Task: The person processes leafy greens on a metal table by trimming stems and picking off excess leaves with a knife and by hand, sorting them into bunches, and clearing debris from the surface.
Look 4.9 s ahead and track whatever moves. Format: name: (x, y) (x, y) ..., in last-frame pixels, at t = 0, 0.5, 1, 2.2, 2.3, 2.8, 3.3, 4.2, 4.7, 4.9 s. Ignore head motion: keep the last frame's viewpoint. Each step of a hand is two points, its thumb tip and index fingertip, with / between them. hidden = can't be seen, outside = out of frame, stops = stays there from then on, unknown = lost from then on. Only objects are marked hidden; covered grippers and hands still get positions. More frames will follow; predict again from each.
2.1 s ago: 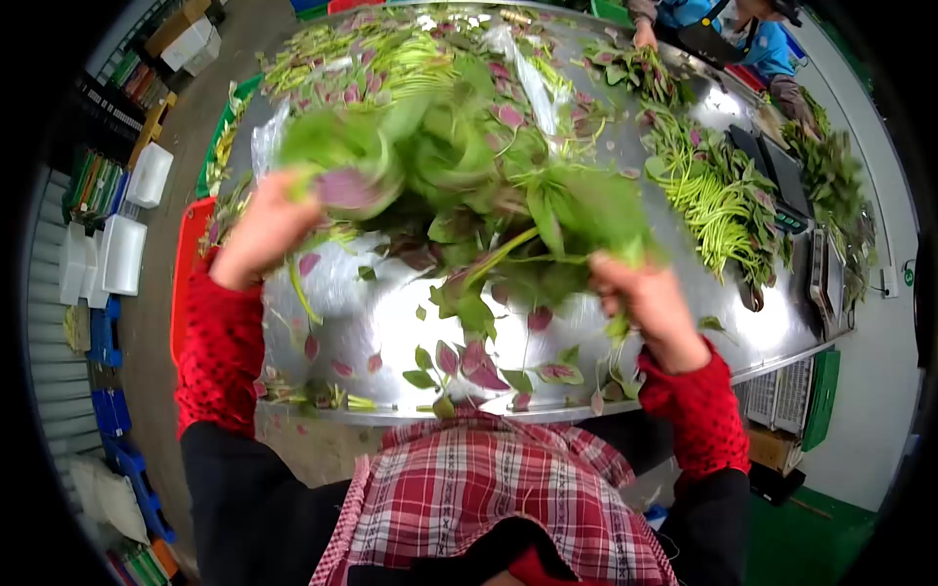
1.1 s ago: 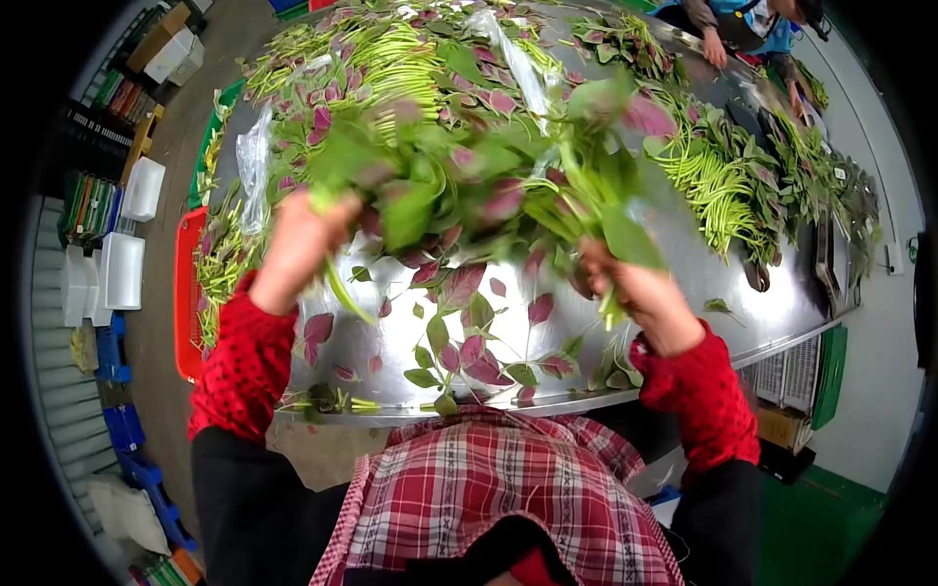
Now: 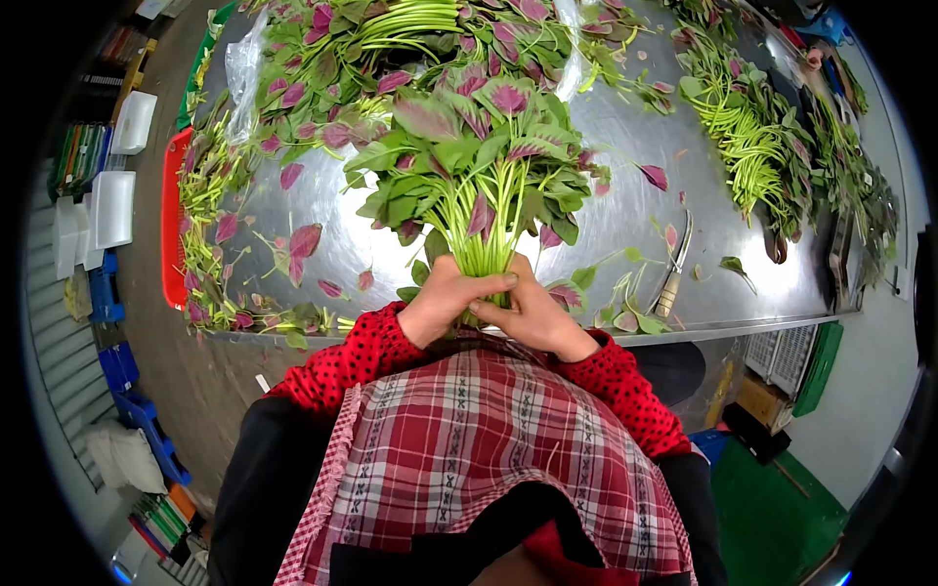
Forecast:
bunch of green and purple amaranth: (476, 183) (464, 185) (467, 186) (468, 198) (451, 192) (477, 221) (471, 210) (569, 108) (418, 155) (377, 157)
left hand: (509, 285)/(512, 264) (491, 271)/(491, 249) (505, 290)/(492, 250) (485, 285)/(485, 254) (470, 277)/(469, 245) (486, 323)/(507, 265) (508, 351)/(504, 315) (488, 296)/(511, 276) (434, 173)/(445, 173) (435, 142)/(442, 154)
right hand: (478, 305)/(480, 258) (507, 258)/(513, 268) (489, 246)/(497, 207) (500, 237)/(505, 239) (507, 296)/(506, 296) (479, 291)/(467, 268) (463, 317)/(461, 288) (570, 240)/(561, 204) (514, 352)/(515, 350) (589, 259)/(598, 231)

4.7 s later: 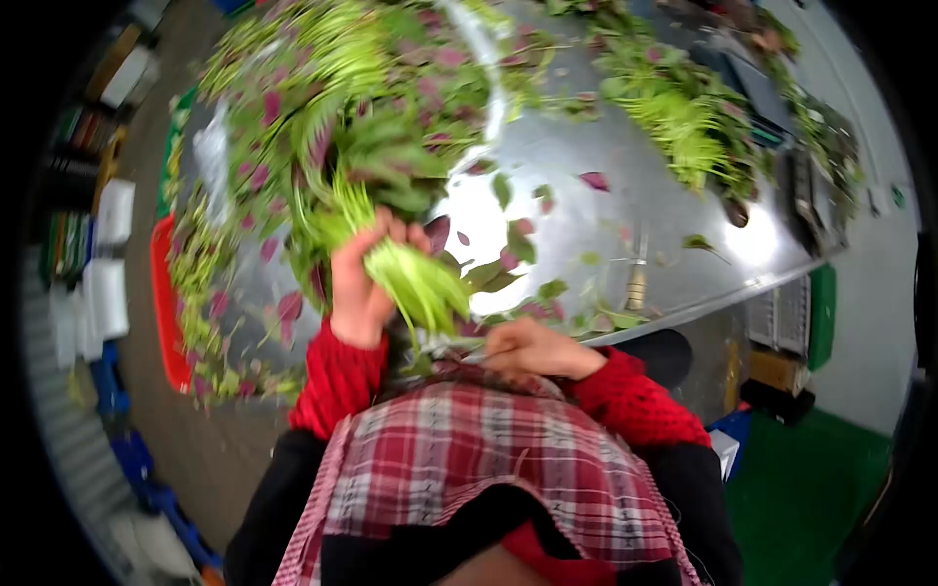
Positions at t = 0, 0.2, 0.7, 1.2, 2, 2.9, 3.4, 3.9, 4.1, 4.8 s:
bunch of green and purple amaranth: (363, 212) (332, 221) (459, 189) (664, 32) (647, 67) stops
curved knife with wooden handle: (639, 261) (639, 261) (639, 261) (639, 261) (706, 223) (706, 246) (686, 230) (627, 270) (670, 282) (535, 208)
left hand: (377, 225)/(387, 223) (375, 199)/(382, 208) (503, 218)/(500, 208) (519, 252)/(512, 224) (522, 254)/(522, 231) (568, 72)/(553, 48) (588, 168)/(595, 140) (526, 313)/(540, 295) (614, 311)/(628, 284) (445, 318)/(441, 272)
right hand: (487, 371)/(489, 370) (530, 270)/(536, 244) (511, 270)/(500, 253) (647, 61)/(648, 60) (701, 223)/(707, 225) (690, 243)/(695, 246) (669, 240)/(672, 238) (613, 279)/(610, 282) (661, 274)/(658, 279) (511, 230)/(516, 230)

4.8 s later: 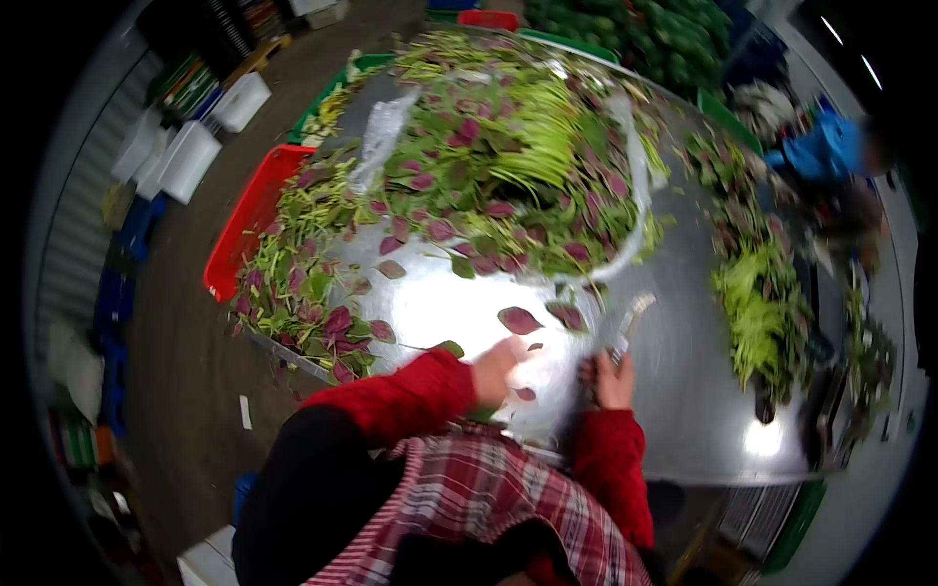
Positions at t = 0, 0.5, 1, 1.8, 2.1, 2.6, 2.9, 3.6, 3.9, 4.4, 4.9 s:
curved knife with wooden handle: (621, 341) (612, 396) (613, 398) (610, 399) (610, 399) (610, 399) (607, 407) (526, 351) (515, 308) (533, 350) (538, 340)
bunch of green and purple amaranth: hidden (499, 149) (511, 150) (501, 175) (499, 234) (433, 243) (445, 282) (442, 281) (440, 283) (429, 298) (475, 346)
left hand: (515, 392)/(533, 354) (508, 200)/(526, 148) (515, 179)/(535, 142) (508, 201)/(493, 167) (522, 273)/(540, 217) (477, 298)/(492, 280) (474, 309)/(496, 280) (485, 303)/(483, 288) (485, 309)/(482, 296) (476, 333)/(482, 317) (502, 310)/(511, 278)
right hand: (599, 351)/(602, 352) (599, 403)/(635, 392) (604, 399)/(638, 391) (528, 210)/(523, 197) (554, 236)/(548, 222) (553, 370)/(565, 358) (601, 422)/(620, 408) (518, 355)/(529, 347) (508, 329)/(519, 329) (529, 374)/(538, 372) (525, 352)/(531, 347)

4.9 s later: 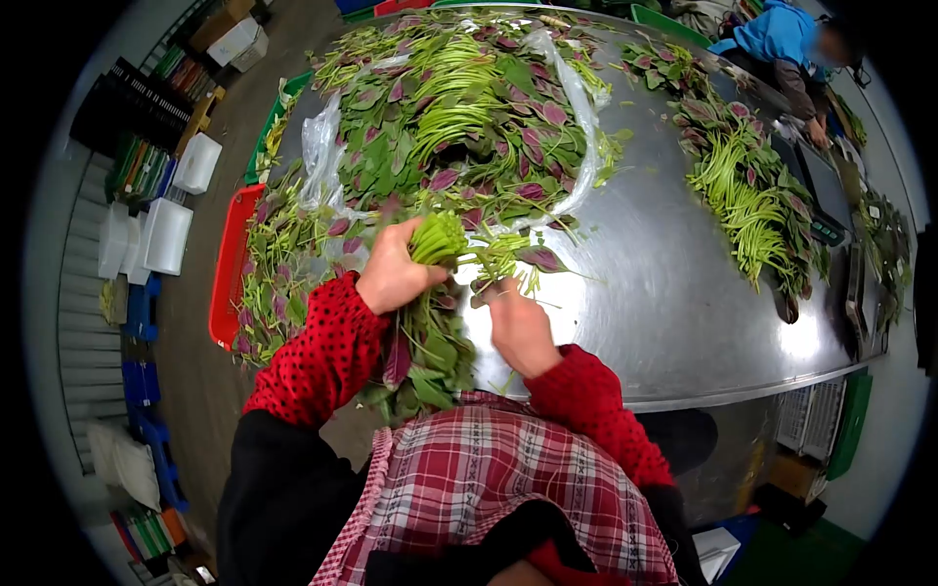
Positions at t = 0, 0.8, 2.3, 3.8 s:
curved knife with wooden handle: (501, 292) (518, 282) (688, 349) (657, 324)
bunch of green and purple amaranth: (428, 315) (445, 309) (538, 261) (505, 322)
left hand: (443, 272)/(445, 238) (457, 270)/(464, 236) (499, 241)/(494, 212) (513, 253)/(537, 227)
right hand: (489, 307)/(497, 300) (508, 289)/(518, 278) (660, 355)/(676, 350) (519, 339)/(520, 309)

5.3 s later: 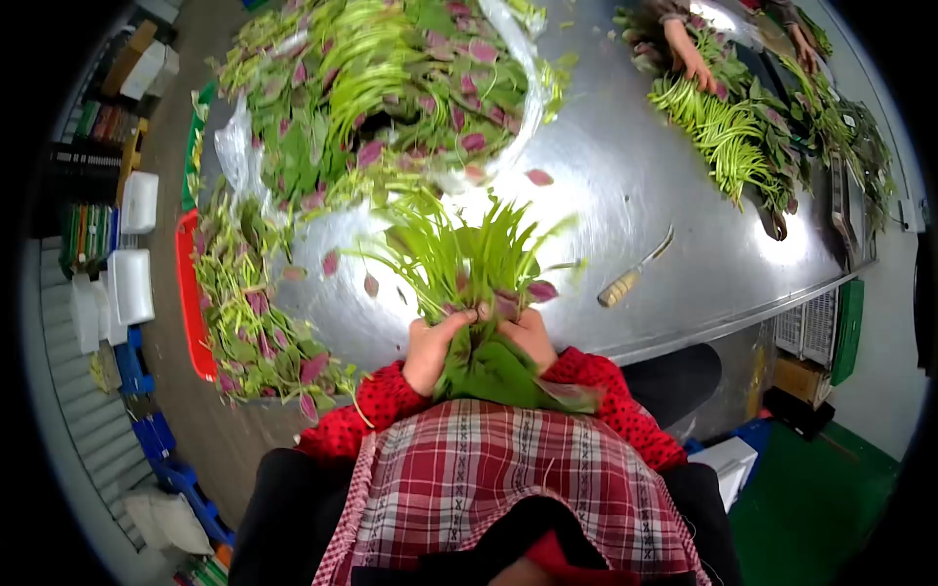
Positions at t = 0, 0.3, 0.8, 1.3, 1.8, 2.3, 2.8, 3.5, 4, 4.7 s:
bunch of green and purple amaranth: (476, 300) (479, 299) (396, 276) (424, 345) (426, 348) (420, 350) (417, 355) (420, 353) (417, 357) (454, 394)
left hand: (465, 312)/(476, 315) (468, 300)/(481, 317) (377, 312)/(398, 271) (401, 392)/(410, 372) (415, 388)/(422, 375) (406, 397)/(418, 369) (395, 410)/(409, 371) (395, 413)/(411, 365) (397, 409)/(409, 365) (431, 436)/(456, 409)
right hand: (485, 310)/(477, 300) (492, 304)/(483, 307) (395, 320)/(380, 310) (598, 279)/(588, 284) (498, 373)/(493, 360) (469, 381)/(476, 359) (566, 308)/(567, 304) (597, 246)/(590, 253) (548, 345)/(543, 343) (476, 309)/(449, 290)

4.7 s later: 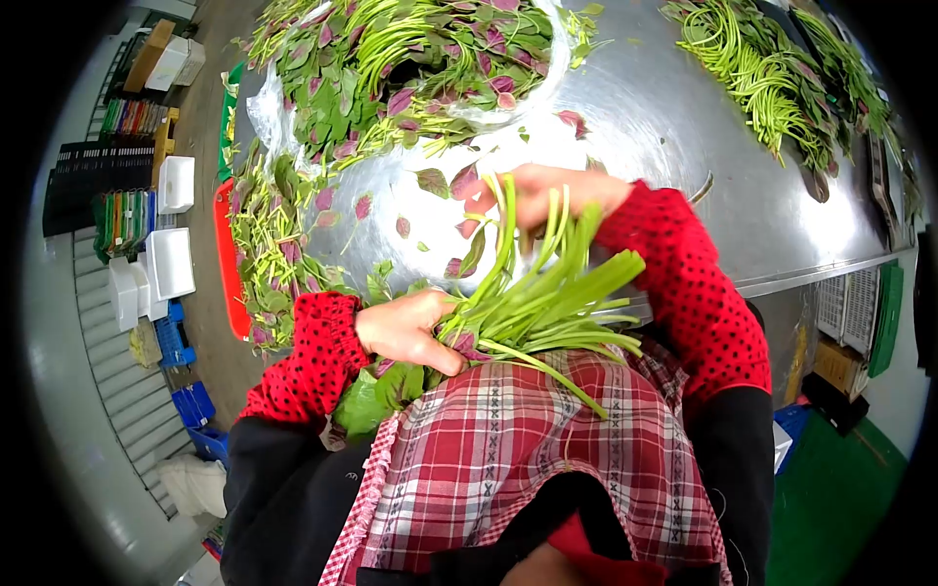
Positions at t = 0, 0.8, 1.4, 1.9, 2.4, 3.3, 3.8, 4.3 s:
bunch of green and purple amaranth: (476, 322) (482, 314) (453, 324) (489, 215) (479, 222) (449, 138) (441, 114) (465, 178)
left hand: (450, 366)/(478, 339) (459, 349)/(484, 334) (448, 259)/(442, 228) (508, 290)/(525, 283) (497, 291)/(506, 268) (378, 232)/(379, 226) (397, 180)/(400, 180) (483, 243)/(494, 221)
right hand: (494, 218)/(470, 207) (531, 188)/(519, 93) (566, 361)/(547, 334) (499, 322)/(493, 296) (496, 324)/(496, 304) (575, 230)/(576, 253) (538, 174)/(542, 202) (493, 268)/(494, 258)

